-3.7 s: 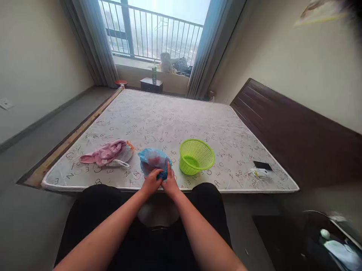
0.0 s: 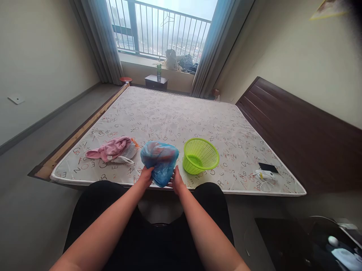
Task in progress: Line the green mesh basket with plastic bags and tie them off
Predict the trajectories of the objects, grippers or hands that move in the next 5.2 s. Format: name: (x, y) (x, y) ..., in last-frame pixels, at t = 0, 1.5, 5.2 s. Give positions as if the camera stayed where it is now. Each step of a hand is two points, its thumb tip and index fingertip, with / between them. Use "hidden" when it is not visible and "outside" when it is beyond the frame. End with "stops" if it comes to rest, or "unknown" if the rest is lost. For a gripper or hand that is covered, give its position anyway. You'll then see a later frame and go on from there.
blue plastic bag: (160, 160) (164, 172) (167, 182)
right hand: (175, 166)/(167, 169) (168, 174)/(172, 170) (174, 174)/(176, 173)

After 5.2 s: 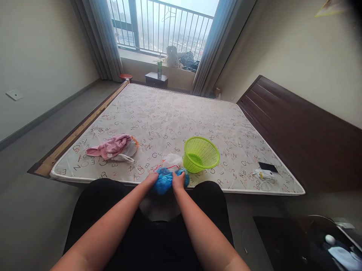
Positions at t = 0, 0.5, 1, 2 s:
blue plastic bag: (167, 180) (168, 179) (160, 176) (161, 178)
right hand: (174, 173)/(177, 171) (161, 185)/(159, 183) (173, 172)/(171, 175) (171, 166)/(169, 165)

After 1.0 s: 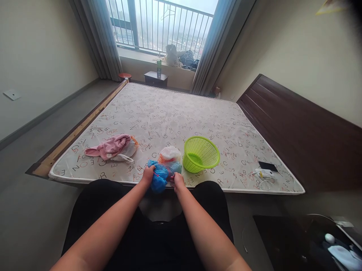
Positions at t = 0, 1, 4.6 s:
blue plastic bag: (160, 176) (161, 178) (162, 157)
left hand: (154, 167)/(154, 169) (163, 176)/(164, 173) (158, 169)/(153, 164)
right hand: (173, 172)/(171, 175) (170, 166)/(169, 165) (164, 174)/(166, 167)

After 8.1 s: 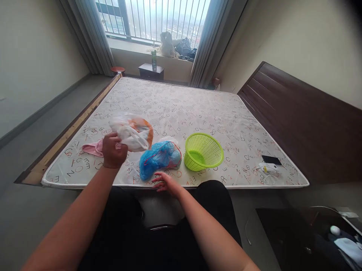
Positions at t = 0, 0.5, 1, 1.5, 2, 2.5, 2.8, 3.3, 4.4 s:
white and orange plastic bag: (132, 132) (152, 147) (168, 160) (167, 161) (165, 162) (161, 167) (162, 173) (161, 176) (161, 178)
left hand: (123, 144)/(122, 142) (143, 159)/(148, 161) (152, 155)/(160, 158) (154, 164)/(157, 162) (155, 162)/(158, 163) (157, 162)/(158, 162) (161, 168)/(160, 170) (162, 169)/(160, 172) (164, 172)/(162, 174)

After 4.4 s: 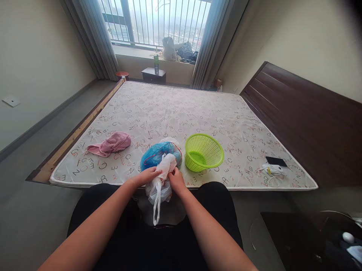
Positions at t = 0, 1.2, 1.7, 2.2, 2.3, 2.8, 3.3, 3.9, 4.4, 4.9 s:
white and orange plastic bag: (161, 178) (159, 177) (164, 174) (161, 174) (160, 174) (157, 177) (157, 177) (157, 181) (158, 180) (156, 166)
left hand: (163, 172)/(162, 174) (162, 165)/(161, 170) (163, 175)/(167, 164) (161, 171)/(166, 169) (161, 170)/(164, 169) (164, 172)/(162, 167) (156, 166)/(158, 166) (162, 170)/(163, 170) (162, 168)/(162, 168) (136, 150)/(139, 153)
right hand: (169, 173)/(168, 169) (166, 171)/(169, 166) (169, 167)/(166, 168) (163, 173)/(173, 162) (163, 173)/(175, 161) (170, 171)/(170, 174) (179, 168)/(178, 169) (171, 171)/(168, 169) (175, 166)/(173, 167) (181, 163)/(177, 163)

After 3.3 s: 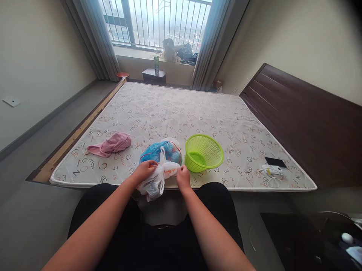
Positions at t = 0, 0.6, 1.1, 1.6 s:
white and orange plastic bag: (157, 177) (157, 181) (159, 180) (156, 167)
left hand: (156, 167)/(158, 166) (162, 170)/(163, 170) (162, 168)/(162, 169) (137, 150)/(140, 153)
right hand: (179, 168)/(178, 170) (171, 172)/(168, 169) (175, 166)/(173, 168) (181, 163)/(177, 164)

